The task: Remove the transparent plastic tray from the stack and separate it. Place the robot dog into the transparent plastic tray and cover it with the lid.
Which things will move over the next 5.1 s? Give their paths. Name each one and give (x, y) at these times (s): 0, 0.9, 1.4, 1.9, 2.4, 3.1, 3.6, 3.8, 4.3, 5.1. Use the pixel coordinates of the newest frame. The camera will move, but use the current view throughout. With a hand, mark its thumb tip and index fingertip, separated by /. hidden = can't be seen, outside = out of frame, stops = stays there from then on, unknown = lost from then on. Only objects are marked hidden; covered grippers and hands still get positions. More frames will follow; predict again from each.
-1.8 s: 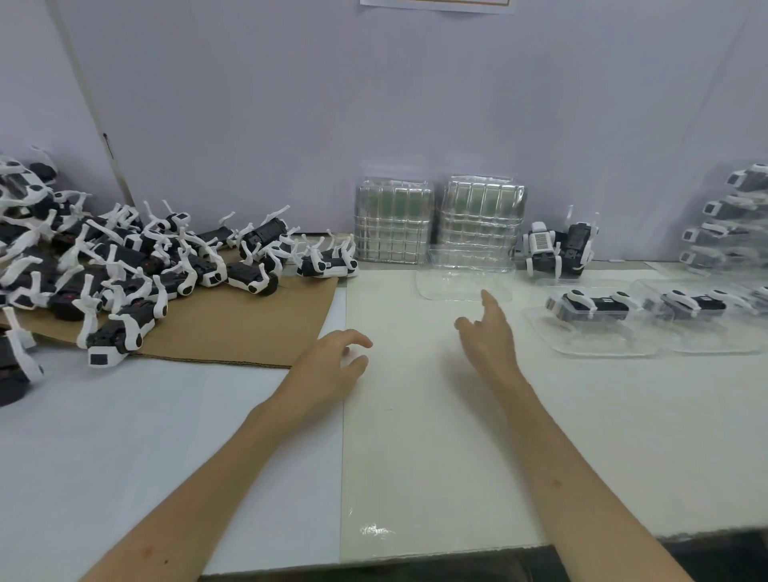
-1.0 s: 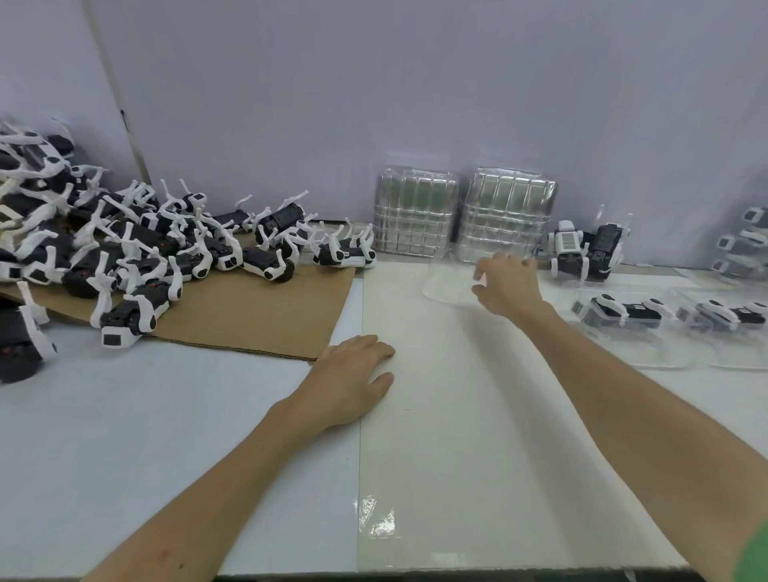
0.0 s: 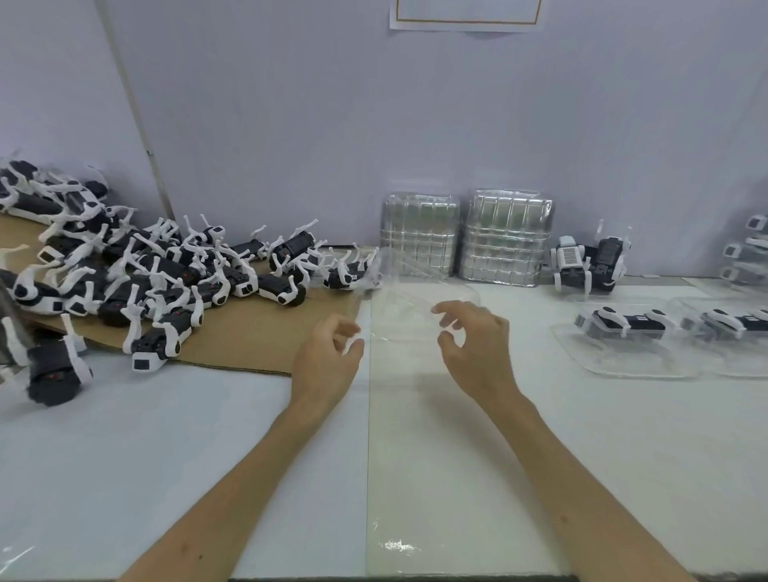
clear plastic tray: (414, 302) (442, 341) (442, 341) (442, 341) (431, 345) (424, 361) (424, 367) (423, 368) (423, 369) (425, 343)
black and white robot dog: (282, 287) (308, 289) (454, 240) (495, 257) (444, 290) (429, 323) (430, 327) (429, 330) (427, 337) (428, 325)
left hand: (359, 338)/(360, 331) (306, 288)/(319, 283) (433, 252)/(448, 248) (407, 325)/(421, 306) (368, 323)/(376, 318) (369, 330)/(386, 333) (384, 324)/(401, 316) (388, 327)/(400, 334) (385, 332)/(389, 318) (396, 328)/(377, 319)
right hand: (444, 335)/(430, 314) (478, 320)/(459, 321) (475, 282)/(492, 247) (499, 286)/(509, 262) (466, 312)/(460, 285) (453, 341)/(441, 315) (452, 339)/(442, 320) (450, 350)/(443, 324) (452, 353)/(439, 326) (457, 327)/(472, 291)

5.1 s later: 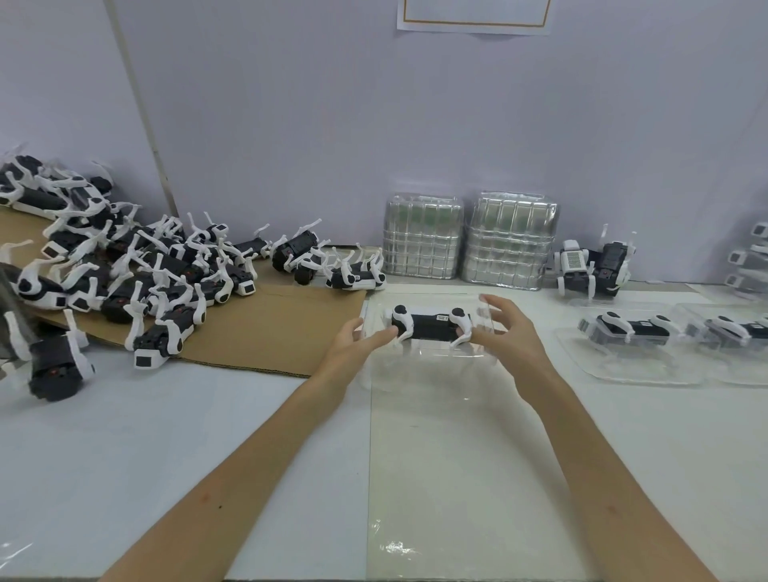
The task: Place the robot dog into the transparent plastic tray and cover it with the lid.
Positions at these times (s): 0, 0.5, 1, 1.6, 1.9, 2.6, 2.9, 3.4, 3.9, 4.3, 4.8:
clear plastic tray: (428, 344) (423, 338) (418, 327) (414, 321) (415, 321) (424, 334) (425, 344) (429, 353) (511, 345) (512, 345) (551, 342)
black and white robot dog: (431, 326) (423, 322) (418, 319) (414, 314) (415, 312) (425, 328) (425, 331) (420, 337) (503, 327) (507, 326) (545, 323)
left hand: (399, 329)/(380, 320) (396, 326)/(383, 313) (391, 316)/(369, 296) (396, 318)/(363, 292) (394, 319)/(359, 285) (375, 312)/(354, 298) (373, 313)/(350, 299) (375, 315)/(373, 303) (406, 334)/(412, 322) (417, 387)/(423, 368) (416, 387)/(424, 369)
right hand: (460, 329)/(476, 294) (460, 313)/(465, 275) (457, 311)/(457, 310) (453, 305)/(470, 288) (452, 308)/(463, 289) (462, 310)/(476, 309) (462, 315)/(482, 312) (419, 342)/(402, 316) (459, 341)/(445, 321) (409, 345)/(423, 310) (456, 323)/(485, 304)

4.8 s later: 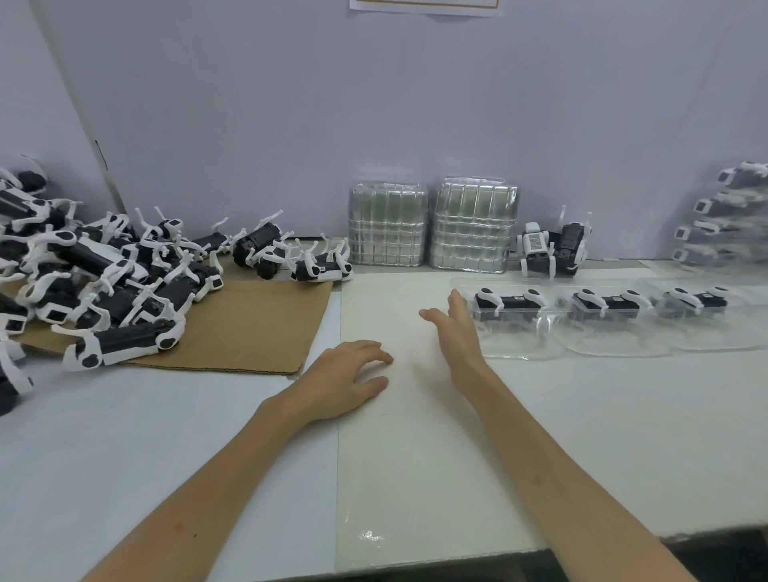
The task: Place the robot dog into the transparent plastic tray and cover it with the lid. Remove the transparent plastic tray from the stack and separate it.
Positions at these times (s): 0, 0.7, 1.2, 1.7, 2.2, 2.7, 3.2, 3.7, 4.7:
clear plastic tray: (514, 322) (612, 319) (603, 316) stops
black and white robot dog: (508, 304) (608, 302) stops
robot dog packed in clear tray: (610, 306) (702, 303) stops
robot dog packed in clear tray: (696, 302) (759, 296) hidden hidden hidden hidden hidden hidden outside
stack of nested clear trays: (389, 204) (389, 204) (389, 204) (389, 204) (376, 194) (375, 193) (372, 187) (370, 144) (374, 266)
left hand: (385, 375)/(392, 357) (385, 375)/(392, 357) (389, 374)/(389, 345) (390, 339)/(387, 316) (389, 308)/(388, 292) (389, 305)/(389, 287) (397, 330)/(395, 324) (388, 305)/(387, 290) (376, 295)/(374, 304)
right hand: (422, 309)/(451, 289) (531, 298)/(544, 290) (418, 323)/(420, 298) (394, 261)/(404, 225) (390, 221)/(383, 178) (388, 224)/(378, 191) (381, 221)/(378, 185) (380, 179)/(377, 139) (384, 304)/(388, 246)

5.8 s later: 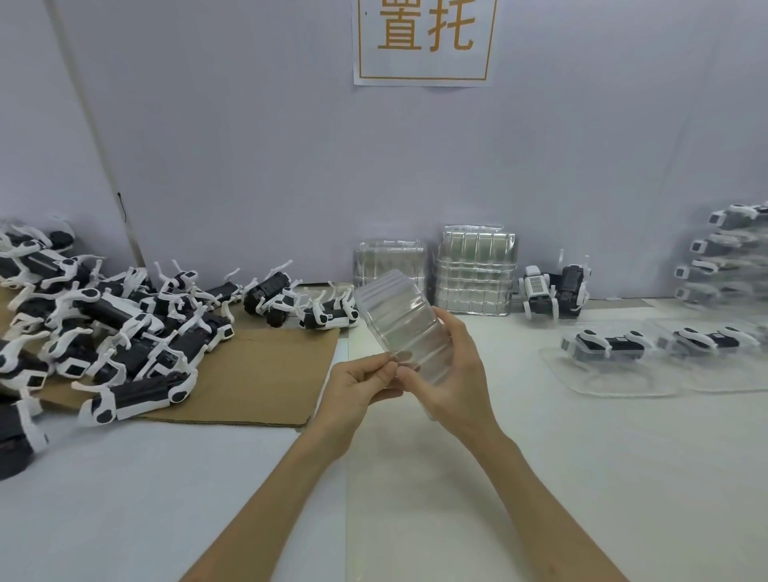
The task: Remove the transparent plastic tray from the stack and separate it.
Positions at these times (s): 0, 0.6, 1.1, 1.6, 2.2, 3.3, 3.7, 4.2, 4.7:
stack of nested clear trays: (406, 326) (406, 329) (406, 329) (406, 330) (414, 328) (408, 357) (476, 327) (475, 365) (496, 365)
thin stack of nested clear trays: hidden hidden hidden hidden hidden hidden (304, 327) (348, 331) (386, 330)
left hand: (397, 363)/(410, 355) (395, 364)/(411, 355) (394, 365)/(408, 356) (391, 373)/(405, 361) (397, 364)/(419, 356) (387, 364)/(404, 355) (296, 339)/(298, 334) (335, 343)/(346, 329) (385, 359)/(400, 347)
right hand: (395, 366)/(429, 311) (393, 370)/(426, 311) (391, 375)/(421, 316) (393, 370)/(426, 313) (406, 362)/(443, 303) (407, 362)/(410, 355) (471, 329)/(477, 329) (452, 356)/(448, 325) (385, 385)/(417, 317)

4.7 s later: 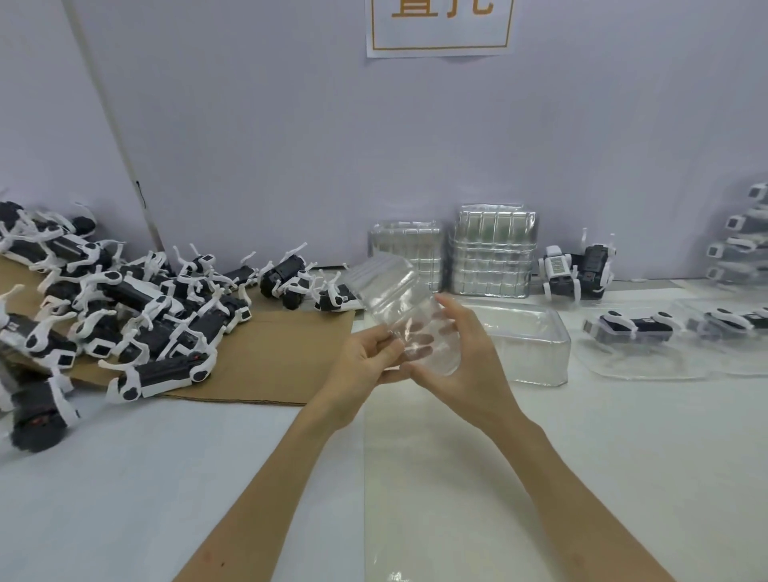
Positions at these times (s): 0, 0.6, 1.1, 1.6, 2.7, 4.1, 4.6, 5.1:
thin stack of nested clear trays: (402, 310) (415, 312) (413, 309) (413, 323) (312, 300) (490, 254) (514, 312) (497, 291)
clear plastic tray: hidden hidden hidden hidden (432, 305) (409, 382) (419, 385) (419, 385)
left hand: (402, 338)/(417, 327) (410, 344)/(427, 327) (402, 344)/(423, 331) (392, 337)/(414, 328) (297, 315)/(309, 303) (372, 345)/(377, 316) (354, 346)/(345, 324) (359, 345)/(353, 332)
right hand: (402, 365)/(434, 296) (407, 356)/(440, 293) (402, 359)/(428, 305) (422, 339)/(424, 323) (461, 315)/(455, 298) (518, 285)/(506, 254) (536, 329)/(518, 307) (446, 309)/(442, 303)

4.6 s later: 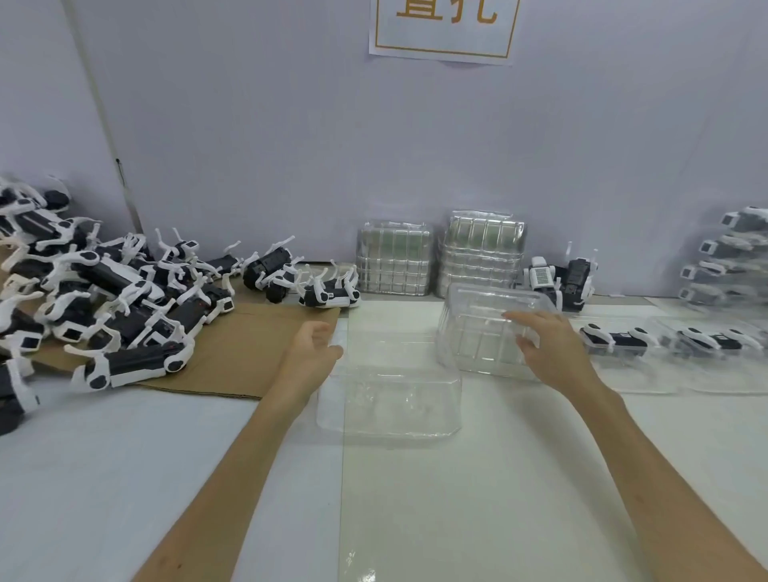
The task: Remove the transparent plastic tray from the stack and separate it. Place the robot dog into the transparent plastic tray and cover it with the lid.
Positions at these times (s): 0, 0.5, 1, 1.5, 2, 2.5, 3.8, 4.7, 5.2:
thin stack of nested clear trays: (498, 319) (481, 296) stops
clear plastic tray: (390, 386) (390, 386) (390, 386) (390, 386) (425, 386) (440, 406) (445, 425) (452, 429) (465, 429)
black and white robot dog: (133, 362) (133, 362) (133, 362) (133, 362) (133, 362) (133, 362) (274, 396) (429, 291) (489, 301)
bunch of black and white robot dogs: (144, 310) (144, 310) (144, 310) (142, 304) (340, 325) stops
left hand: (338, 344)/(330, 322) (343, 343)/(338, 329) (291, 308)/(287, 301) (119, 274)/(61, 289) (339, 291)/(338, 295) (311, 343)/(319, 325) (287, 339)/(292, 341) (408, 243)/(407, 243) (424, 386)/(419, 358)
right hand: (519, 337)/(503, 315) (433, 313)/(429, 306) (451, 353)/(437, 338) (444, 354)/(428, 343) (453, 355)/(440, 343) (468, 356)/(454, 351) (468, 364)/(458, 363) (492, 310)/(469, 284) (498, 314)/(493, 285)

